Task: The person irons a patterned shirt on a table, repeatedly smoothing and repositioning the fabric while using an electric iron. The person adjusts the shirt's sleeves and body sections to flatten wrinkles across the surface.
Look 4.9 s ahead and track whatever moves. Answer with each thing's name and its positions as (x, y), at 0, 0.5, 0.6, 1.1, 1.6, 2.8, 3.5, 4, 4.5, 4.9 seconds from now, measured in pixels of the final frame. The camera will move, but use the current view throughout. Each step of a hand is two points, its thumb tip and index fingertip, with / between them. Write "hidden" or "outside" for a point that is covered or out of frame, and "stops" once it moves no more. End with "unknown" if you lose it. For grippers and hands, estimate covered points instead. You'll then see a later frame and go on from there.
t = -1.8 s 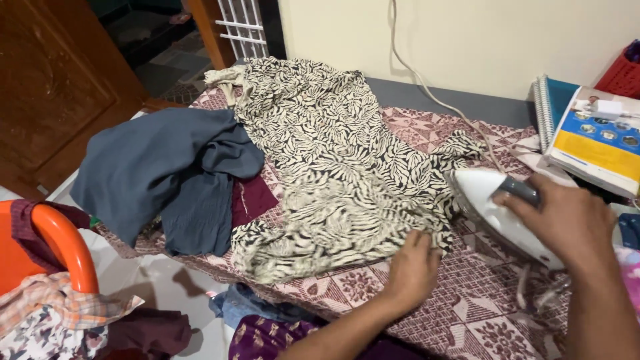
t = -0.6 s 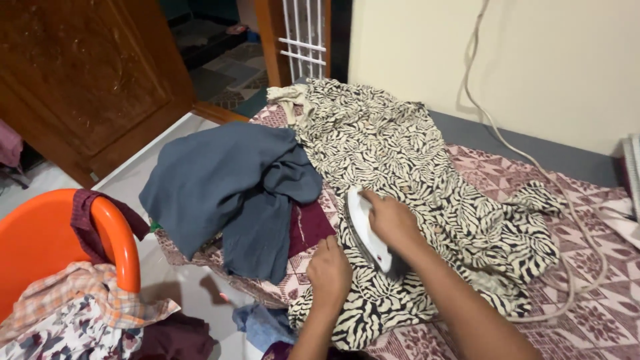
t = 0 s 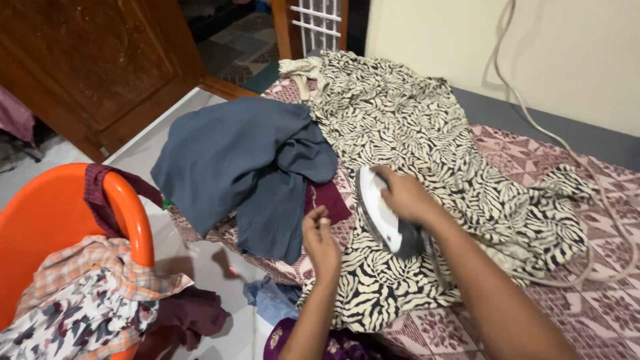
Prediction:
white and gray electric iron: (386, 213) (420, 278) (445, 274) (461, 274) (498, 288) (501, 230) (485, 260) (453, 242) (443, 231) (433, 249)
black and cream leaf-patterned shirt: (415, 185) (415, 185) (415, 185) (415, 185) (411, 186) (442, 170) (446, 174) (446, 170) (453, 171) (452, 176)
left hand: (323, 219)/(324, 209) (340, 223)/(341, 216) (342, 223)/(342, 216) (364, 217)/(344, 196) (391, 146)/(387, 141) (407, 267)/(410, 250) (419, 204)/(410, 199) (401, 187)/(399, 185) (332, 249)/(331, 233) (315, 230)/(312, 230)
right hand: (383, 192)/(371, 167) (428, 254)/(410, 226) (456, 248)/(437, 220) (462, 256)/(442, 220) (492, 268)/(492, 227) (507, 213)/(503, 177) (479, 237)/(492, 223) (445, 223)/(457, 211) (432, 218)/(435, 199) (419, 242)/(420, 224)

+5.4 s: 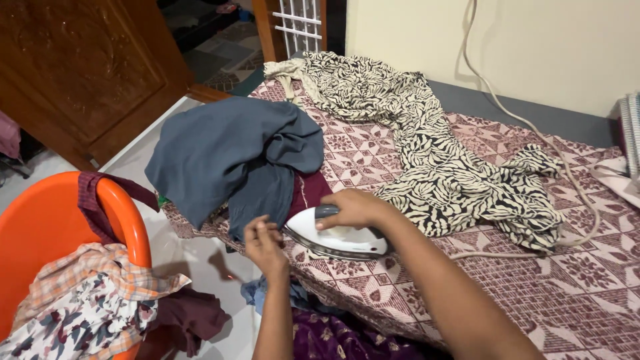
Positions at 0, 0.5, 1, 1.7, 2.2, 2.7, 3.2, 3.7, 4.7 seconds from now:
white and gray electric iron: (338, 233) (396, 231) (432, 227) (419, 211) (324, 235) (417, 204) (385, 245) (430, 205) (594, 262)
black and cream leaf-patterned shirt: (428, 155) (428, 155) (428, 155) (428, 155) (428, 155) (428, 155) (428, 155) (428, 155) (385, 172)
left hand: (261, 222)/(267, 217) (308, 216)/(308, 206) (352, 225)/(332, 203) (339, 224)/(325, 205) (278, 224)/(271, 210) (305, 217)/(295, 207) (323, 226)/(312, 206) (343, 229)/(322, 223) (400, 256)/(388, 219)
right hand: (320, 229)/(328, 215) (377, 217)/(388, 203) (442, 226)/(426, 196) (412, 195)/(428, 179) (314, 215)/(324, 196) (416, 178)/(409, 160) (379, 220)/(372, 197) (427, 187)/(423, 164) (602, 244)/(636, 214)

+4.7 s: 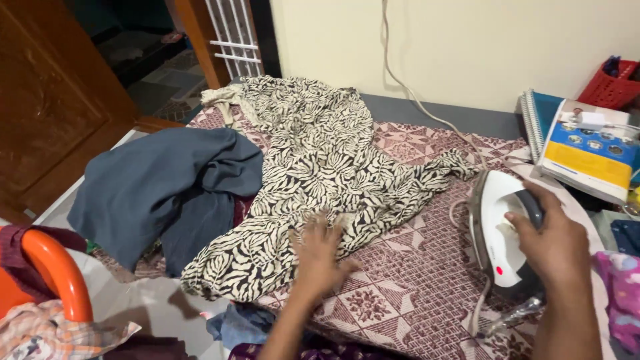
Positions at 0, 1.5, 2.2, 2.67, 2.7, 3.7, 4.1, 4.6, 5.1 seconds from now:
white and gray electric iron: (506, 235) (529, 248) (566, 210) (574, 153) (571, 153) (473, 255) (367, 218) (333, 223) (440, 240)
black and cream leaf-patterned shirt: (320, 180) (307, 175) (322, 171) (319, 170) (319, 170) (314, 182) (307, 176) stops
left hand: (345, 258)/(330, 225) (428, 213)/(425, 219) (438, 230)/(435, 226) (516, 279)/(527, 279) (502, 271)/(513, 271) (293, 218)/(292, 213) (283, 221)/(288, 210) (266, 213)/(270, 205) (311, 224)/(298, 199)
right hand: (509, 218)/(531, 187) (532, 233)/(549, 202) (562, 198)/(585, 165) (566, 160)/(580, 123) (562, 162)/(574, 126) (464, 246)/(456, 218) (358, 204)/(359, 186) (316, 205)/(321, 188) (431, 215)/(440, 198)

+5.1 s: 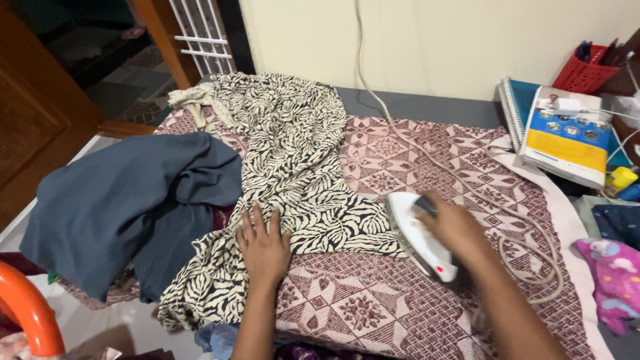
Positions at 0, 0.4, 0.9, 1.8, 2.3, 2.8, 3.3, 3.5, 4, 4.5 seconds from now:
white and gray electric iron: (424, 238) (473, 236) (489, 171) (381, 203) (343, 155) (322, 120) (350, 214) (364, 188) (349, 127) (362, 182)
black and cream leaf-patterned shirt: (292, 180) (291, 187) (327, 203) (301, 202) (298, 181) stops
left hand: (292, 230)/(276, 205) (328, 247)/(324, 240) (485, 266)/(487, 264) (231, 244)/(218, 237) (271, 181)/(256, 165) stops
right hand: (413, 213)/(421, 194) (467, 209)/(481, 196) (476, 156)/(494, 132) (365, 182)/(372, 165) (333, 132)/(344, 123) (309, 100)/(322, 90) (341, 193)/(347, 177) (355, 164)/(365, 155) (341, 104)/(353, 97) (366, 178)/(361, 147)

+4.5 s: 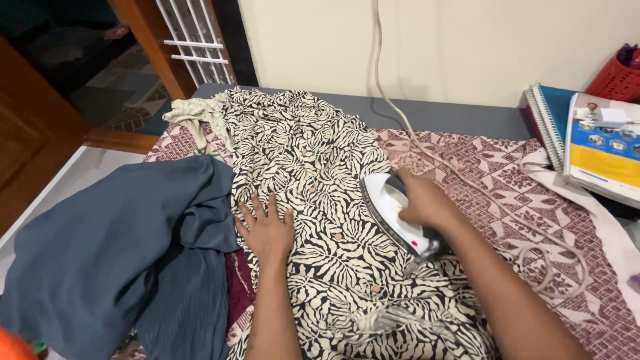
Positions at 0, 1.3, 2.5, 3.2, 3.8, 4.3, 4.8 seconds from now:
white and gray electric iron: (400, 215) (434, 235) (355, 206) (354, 201) (374, 207) (382, 204) (384, 205)
blue-gray garment: (125, 255) (125, 255) (125, 255) (125, 255) (125, 255) (137, 246) (132, 254)
left hand: (289, 210)/(270, 194) (290, 210)/(272, 194) (273, 208)/(257, 195) (269, 211)/(259, 195) (260, 222)/(253, 204) (189, 254)/(185, 236) (280, 247)/(259, 231)
right hand: (405, 211)/(396, 175) (419, 209)/(429, 198) (344, 187)/(352, 172) (343, 180)/(351, 164) (364, 187)/(375, 175) (373, 185)/(385, 172) (373, 188)/(386, 173)

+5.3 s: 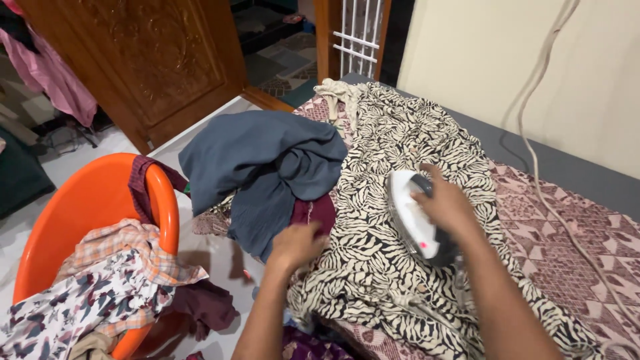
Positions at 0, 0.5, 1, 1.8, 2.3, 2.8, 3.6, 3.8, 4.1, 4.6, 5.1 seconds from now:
white and gray electric iron: (419, 217) (380, 223) (377, 187) (370, 216) (360, 169) (346, 165) (354, 233) (347, 200) (338, 164) (342, 165) (373, 247)
left hand: (325, 238)/(319, 223) (353, 148)/(353, 140) (321, 104)/(325, 98) (345, 151)/(334, 146) (317, 127)/(312, 120) (345, 237)/(331, 222) (307, 224)/(303, 211) (306, 216)/(303, 202) (314, 223)/(319, 211) (313, 225)/(317, 215) (311, 219)/(318, 212)
right hand: (413, 199)/(421, 174) (373, 201)/(375, 183) (373, 167)/(375, 151) (367, 194)/(369, 178) (351, 149)/(351, 138) (336, 143)/(338, 133) (347, 202)/(352, 189) (340, 173)/(345, 162) (332, 139)/(335, 130) (332, 138)/(334, 127) (372, 220)/(372, 201)

